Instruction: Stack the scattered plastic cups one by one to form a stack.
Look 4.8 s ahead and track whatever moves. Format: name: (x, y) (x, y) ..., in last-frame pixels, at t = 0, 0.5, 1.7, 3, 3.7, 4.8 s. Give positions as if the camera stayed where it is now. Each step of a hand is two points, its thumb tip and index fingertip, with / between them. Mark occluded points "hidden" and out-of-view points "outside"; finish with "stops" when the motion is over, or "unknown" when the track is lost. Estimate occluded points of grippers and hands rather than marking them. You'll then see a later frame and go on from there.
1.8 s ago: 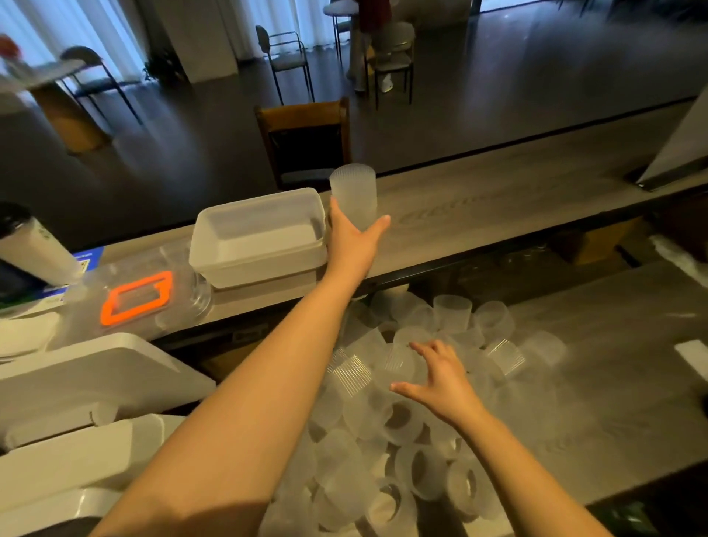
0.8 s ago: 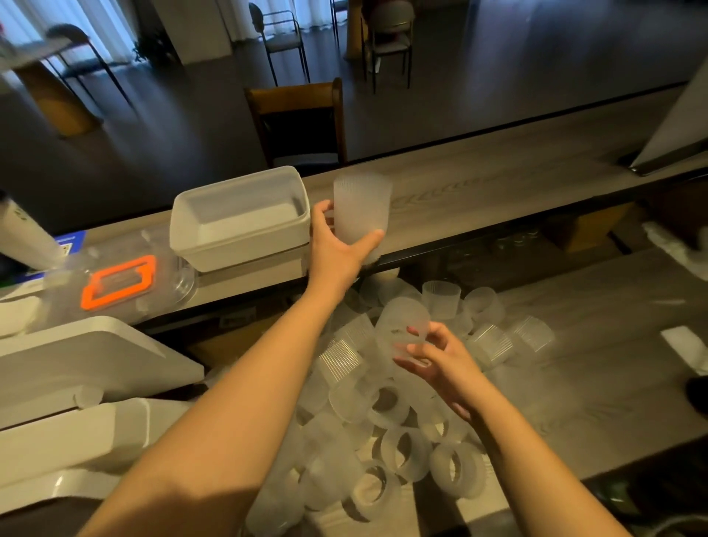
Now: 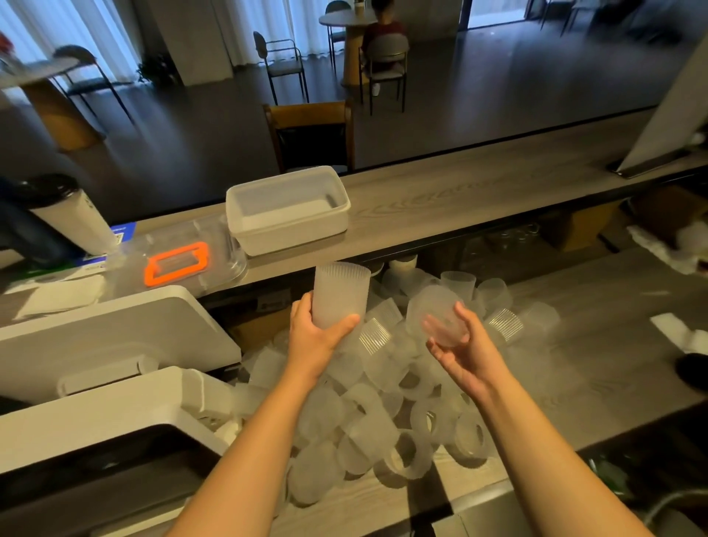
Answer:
stack of frosted plastic cups: (340, 297) (334, 376) (349, 357) (352, 341) (347, 367) (371, 393)
translucent ribbed plastic cup: (436, 314) (404, 337) hidden hidden hidden hidden
translucent ribbed plastic cup: hidden hidden hidden (451, 333) (445, 334) (388, 365)
left hand: (360, 316)/(325, 291) (342, 415)/(327, 354) (365, 382)/(339, 342) (366, 368)/(339, 332) (363, 399)/(339, 351) (391, 430)/(369, 365)
right hand: (452, 304)/(438, 307) (397, 340)/(410, 312) (422, 344)/(418, 335) (427, 345)/(451, 356) (440, 341)/(456, 321) (393, 371)/(401, 347)

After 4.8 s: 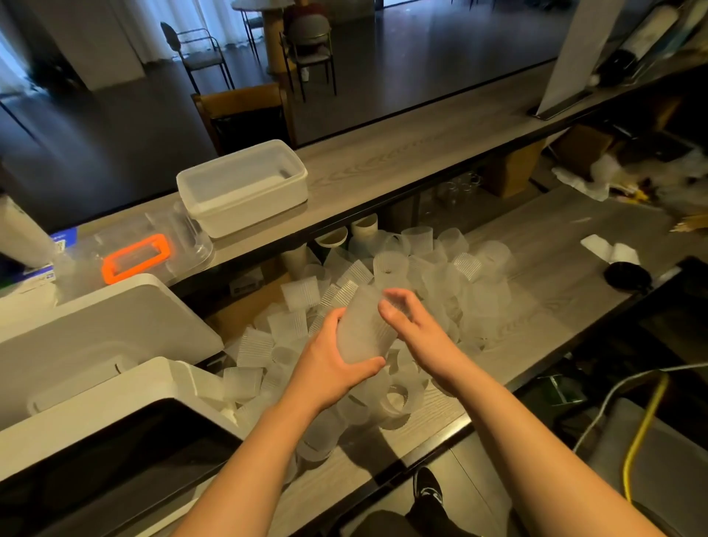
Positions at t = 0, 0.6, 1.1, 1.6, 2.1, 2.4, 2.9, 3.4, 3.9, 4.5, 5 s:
stack of frosted plastic cups: (363, 328) (366, 306) (373, 270) (375, 263) (392, 263) (394, 262) (376, 259) (349, 268) (345, 275) (360, 317) (387, 359)
translucent ribbed plastic cup: hidden (440, 284) (440, 284) (439, 267) (411, 244) (400, 245) hidden hidden hidden hidden hidden
translucent ribbed plastic cup: hidden hidden hidden hidden hidden hidden (399, 258) (399, 258) (398, 257) (418, 274) (427, 318)
left hand: (385, 359)/(355, 309) (389, 327)/(353, 300) (397, 282)/(355, 268) (400, 272)/(358, 264) (410, 282)/(374, 255) (414, 283)/(382, 250) (401, 272)/(361, 261) (376, 276)/(333, 273) (372, 284)/(330, 280) (382, 339)/(341, 307) (407, 391)/(370, 336)
right hand: (378, 302)/(381, 289) (432, 291)/(457, 279) (425, 286)/(448, 268) (436, 262)/(454, 247) (425, 228)/(422, 215) (413, 235)/(412, 216) (411, 233)/(401, 233) (381, 279)/(399, 247) (384, 270)/(399, 244) (419, 263)/(427, 254) (424, 313)/(428, 280)

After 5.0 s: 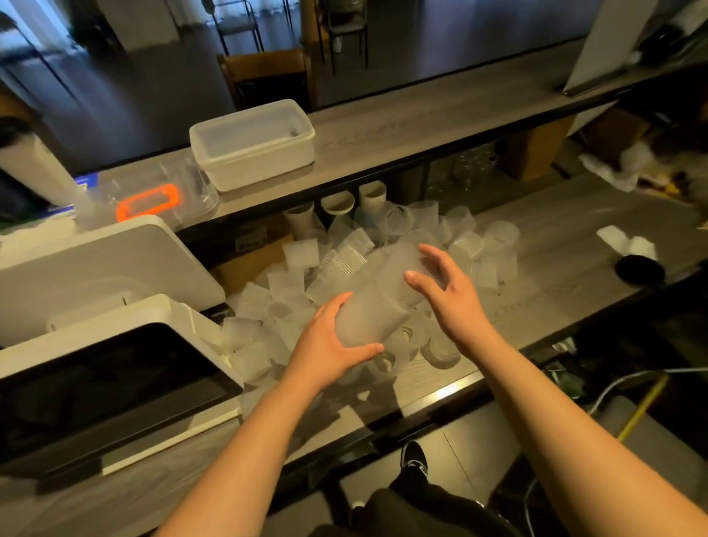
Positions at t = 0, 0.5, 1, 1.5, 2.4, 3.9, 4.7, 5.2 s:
stack of frosted plastic cups: (368, 316) (378, 324) (398, 295) (424, 257) (400, 265) (407, 261) (417, 275) (417, 280)
translucent ribbed plastic cup: (404, 272) (396, 300) hidden hidden hidden hidden hidden hidden
translucent ribbed plastic cup: hidden hidden (483, 275) (484, 277) (473, 233) hidden hidden hidden
translucent ribbed plastic cup: hidden hidden hidden hidden (476, 285) (475, 295) (479, 239) (438, 252)
left hand: (384, 346)/(355, 293) (392, 358)/(368, 305) (414, 324)/(383, 291) (437, 281)/(409, 255) (412, 292)/(383, 258) (419, 287)/(392, 260) (428, 304)/(400, 266) (428, 312)/(401, 270)
right hand: (404, 270)/(416, 244) (398, 306)/(402, 277) (465, 282)/(479, 279) (467, 269)/(501, 277) (486, 222)/(478, 222) (458, 289)/(488, 293) (483, 233)/(488, 222) (438, 252)/(438, 243)

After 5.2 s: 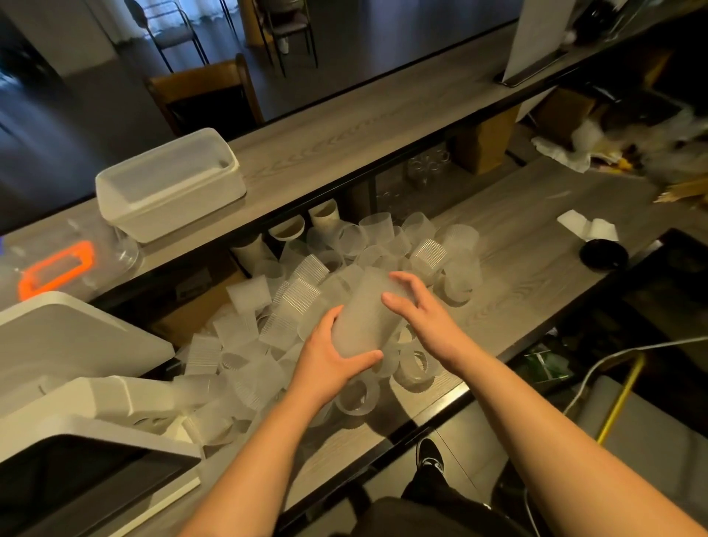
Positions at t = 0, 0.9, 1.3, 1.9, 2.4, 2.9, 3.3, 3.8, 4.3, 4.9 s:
stack of frosted plastic cups: (366, 318) (361, 277) (354, 279) (361, 306) (354, 326) (337, 332) (341, 330) (343, 321) (357, 329) (359, 331)
translucent ribbed plastic cup: (434, 322) (434, 322) (436, 319) (420, 263) (372, 291) hidden hidden hidden hidden hidden
translucent ribbed plastic cup: (416, 364) (416, 364) (416, 364) (416, 364) (416, 364) (416, 364) (416, 364) (429, 335) (445, 290) (378, 291)
left hand: (381, 353)/(349, 307) (382, 304)/(346, 281) (375, 306)/(339, 283) (373, 342)/(341, 299) (365, 371)/(331, 317) (356, 375)/(319, 334) (355, 368)/(323, 333) (362, 360)/(328, 325) (370, 368)/(337, 326) (371, 377)/(342, 326)
right hand: (378, 292)/(384, 273) (437, 344)/(444, 302) (433, 330)/(443, 302) (429, 254)/(425, 243) (377, 291)/(373, 270) (414, 315)/(435, 293) (400, 369)/(439, 333) (411, 343)/(442, 319) (441, 287)/(449, 274) (376, 292)/(383, 269)

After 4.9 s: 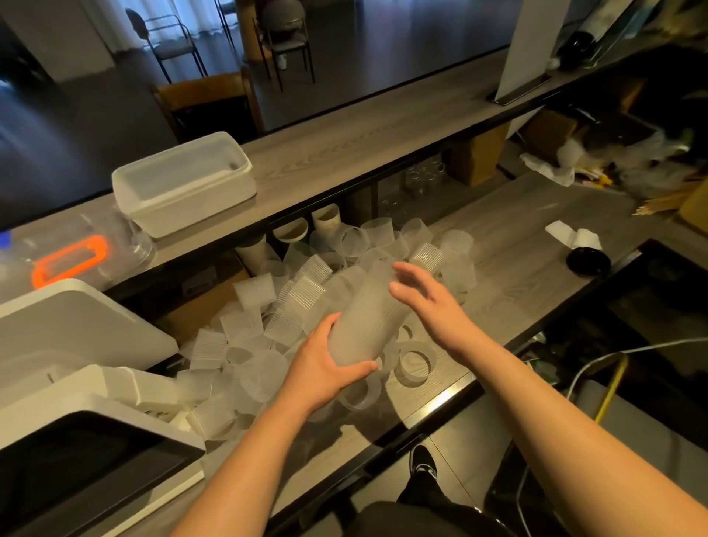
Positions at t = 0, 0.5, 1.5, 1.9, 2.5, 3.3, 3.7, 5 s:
stack of frosted plastic cups: (367, 321) (346, 314) (335, 309) (352, 326) (351, 332) (389, 268) (397, 247) (419, 246)
translucent ribbed plastic cup: (415, 362) (415, 362) (427, 326) (414, 260) (370, 292) hidden hidden hidden
translucent ribbed plastic cup: (458, 276) (458, 276) (458, 276) (458, 276) (458, 276) (458, 276) (456, 274) (431, 219)
left hand: (379, 364)/(350, 316) (360, 322)/(340, 309) (353, 301)/(335, 303) (367, 338)/(347, 315) (372, 358)/(343, 320) (405, 276)/(379, 264) (414, 250)/(383, 248) (439, 261)/(403, 239)
right hand: (386, 282)/(390, 263) (419, 288)/(416, 288) (416, 343)/(432, 314) (423, 254)/(420, 241) (374, 292)/(373, 276) (448, 268)/(471, 264) (442, 276)/(464, 264) (440, 207)/(428, 210)

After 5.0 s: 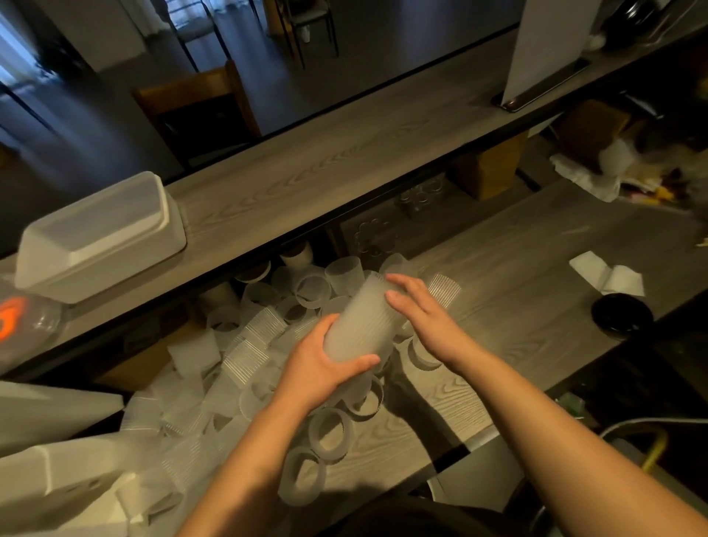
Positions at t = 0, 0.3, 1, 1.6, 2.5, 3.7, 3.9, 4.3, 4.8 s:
stack of frosted plastic cups: (361, 330) (361, 330) (344, 329) (359, 328) (361, 320) (358, 309) (359, 311) (359, 315) (354, 315)
translucent ribbed plastic cup: (424, 353) (424, 353) (425, 342) (435, 300) (377, 285) hidden hidden hidden hidden
translucent ribbed plastic cup: (442, 291) (442, 291) (442, 291) (442, 291) (442, 291) (436, 281) (427, 255) (393, 261) (374, 281)
left hand: (379, 358)/(347, 314) (378, 354)/(351, 324) (359, 351)/(333, 321) (375, 350)/(350, 321) (375, 351)/(343, 314) (370, 337)/(343, 307) (370, 339)/(344, 308) (372, 352)/(342, 312) (364, 351)/(337, 316)
right hand: (384, 287)/(383, 274) (428, 284)/(420, 286) (418, 360)/(437, 326) (437, 295)/(434, 279) (393, 272)/(381, 271) (436, 279)/(453, 273) (428, 261)/(437, 254) (396, 272)/(398, 241) (388, 261)/(372, 267)

